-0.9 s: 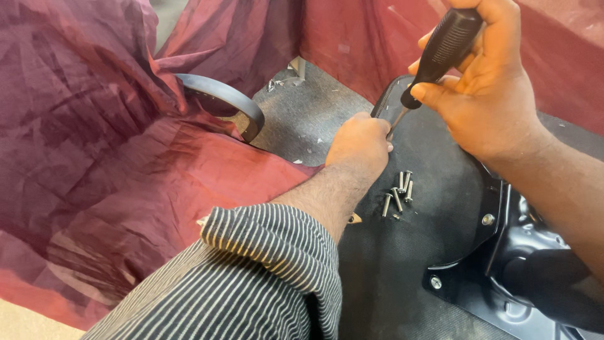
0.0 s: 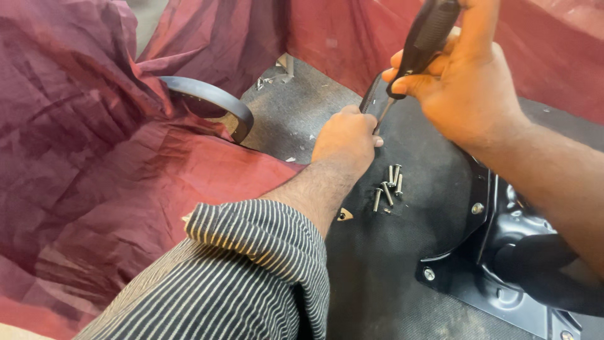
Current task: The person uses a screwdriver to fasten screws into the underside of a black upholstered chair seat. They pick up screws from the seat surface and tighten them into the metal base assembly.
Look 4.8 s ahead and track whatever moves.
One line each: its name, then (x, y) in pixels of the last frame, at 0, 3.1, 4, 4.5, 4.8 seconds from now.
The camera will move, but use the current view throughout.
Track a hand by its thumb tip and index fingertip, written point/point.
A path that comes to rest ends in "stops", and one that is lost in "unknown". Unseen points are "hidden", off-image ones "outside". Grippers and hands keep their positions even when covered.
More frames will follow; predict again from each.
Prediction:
black-handled screwdriver: (412, 59) hidden (459, 134) (464, 137) (465, 145)
silver screw: hidden (364, 189) (370, 201) (366, 207) (366, 208)
left hand: (378, 138)/(372, 130) (360, 194)/(361, 182) (375, 212)/(368, 202) (375, 215)/(368, 207) (375, 218)/(368, 210)

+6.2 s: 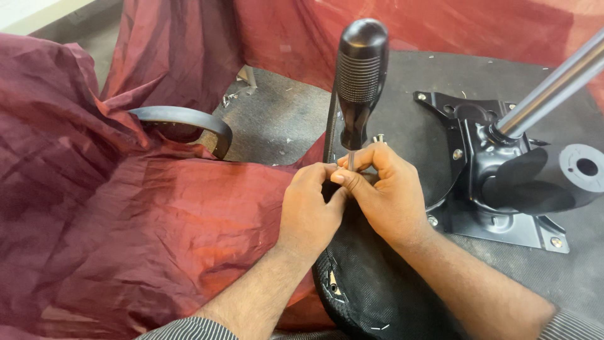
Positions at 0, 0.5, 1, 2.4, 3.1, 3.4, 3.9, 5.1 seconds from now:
black-handled screwdriver: (357, 111) (361, 101) (391, 106) (401, 101) (385, 123) (394, 100) (393, 114) (386, 109)
left hand: (346, 187)/(336, 171) (344, 190)/(342, 175) (336, 191)/(338, 182) (329, 195)/(336, 178) (337, 193)/(334, 177) (329, 197)/(337, 172) (342, 193)/(334, 179) (337, 191)/(335, 181)
right hand: (339, 172)/(351, 168) (347, 175)/(345, 160) (355, 171)/(348, 169) (356, 169)/(343, 159) (346, 177)/(345, 165) (355, 169)/(341, 149) (347, 173)/(351, 166) (346, 174)/(347, 164)

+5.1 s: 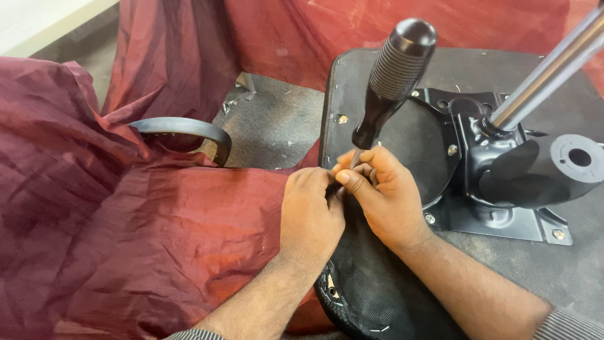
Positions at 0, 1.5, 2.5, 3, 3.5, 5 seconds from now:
black-handled screwdriver: (379, 108) (385, 101) (403, 100) (397, 96) (386, 112) (361, 121)
left hand: (337, 191)/(334, 182) (338, 188)/(332, 180) (345, 179)/(342, 171) (341, 184)/(336, 175) (344, 186)/(335, 177) (335, 193)/(339, 175)
right hand: (345, 174)/(345, 164) (351, 170)/(346, 155) (363, 158)/(358, 151) (359, 163)/(348, 147) (348, 171)/(352, 161) (344, 174)/(341, 165)

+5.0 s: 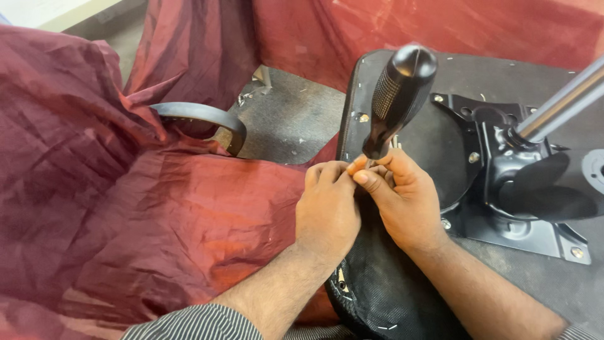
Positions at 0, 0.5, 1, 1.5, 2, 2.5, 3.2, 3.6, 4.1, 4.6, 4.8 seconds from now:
black-handled screwdriver: (386, 123) (407, 112) (412, 108) (407, 116) (410, 109) (405, 105) (401, 114) (407, 108) (406, 109) (407, 104) (402, 108)
right hand: (364, 174)/(361, 165) (372, 172)/(372, 163) (372, 172)/(367, 155) (369, 171)/(374, 161) (373, 169)/(367, 164) (375, 169)/(364, 162) (364, 173)/(370, 164) (373, 170)/(368, 163) (363, 171)/(373, 167) (374, 168)/(368, 159) (369, 170)/(370, 165)

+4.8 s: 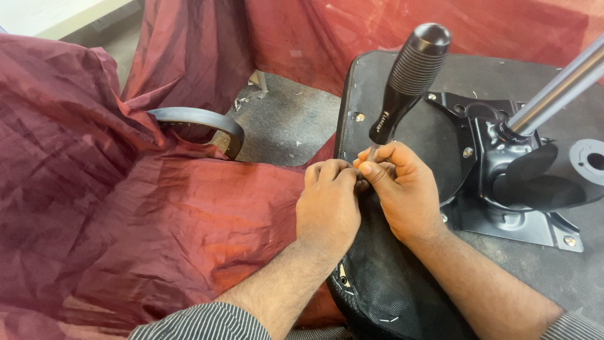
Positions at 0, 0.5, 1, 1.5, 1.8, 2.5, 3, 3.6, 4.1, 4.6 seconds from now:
black-handled screwdriver: (396, 104) (394, 98) (388, 116) (386, 101) (380, 112) (394, 107) (393, 108) (387, 134) (394, 129) (420, 123)
left hand: (356, 188)/(356, 178) (354, 192)/(356, 177) (361, 182)/(353, 173) (351, 185)/(354, 174) (362, 182)/(352, 165) (363, 182)/(354, 166) (353, 185)/(353, 176) (364, 181)/(364, 172) (357, 186)/(367, 167) (364, 177)/(362, 171)
right hand: (366, 166)/(367, 161) (369, 167)/(359, 155) (362, 171)/(369, 166) (369, 165)/(358, 150) (364, 169)/(367, 160) (364, 168)/(369, 159) (369, 167)/(358, 153) (365, 175)/(367, 163) (370, 168)/(362, 164) (375, 170)/(374, 161)

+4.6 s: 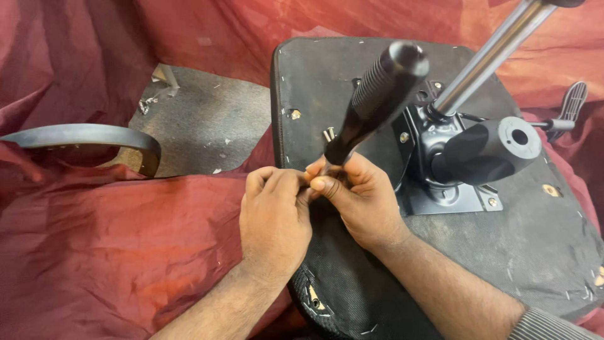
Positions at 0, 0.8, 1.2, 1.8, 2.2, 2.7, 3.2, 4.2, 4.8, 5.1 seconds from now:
black-handled screwdriver: (357, 125) (350, 143) (338, 137) (329, 145) (350, 145) (340, 132) (352, 128) (335, 132) (342, 130) (351, 133)
left hand: (308, 190)/(304, 184) (315, 196)/(305, 188) (308, 197)/(305, 191) (310, 196)/(306, 185) (310, 197)/(306, 186) (310, 195)/(304, 182) (306, 197)/(299, 190) (301, 201)/(305, 188) (306, 200)/(305, 192) (317, 200)/(306, 186)
right hand: (318, 181)/(316, 171) (317, 188)/(315, 179) (319, 184)/(308, 182) (313, 187)/(307, 182) (313, 190)/(315, 174) (317, 183)/(312, 180) (322, 181)/(308, 170) (314, 185)/(319, 182) (319, 184)/(312, 180) (320, 185)/(319, 176)

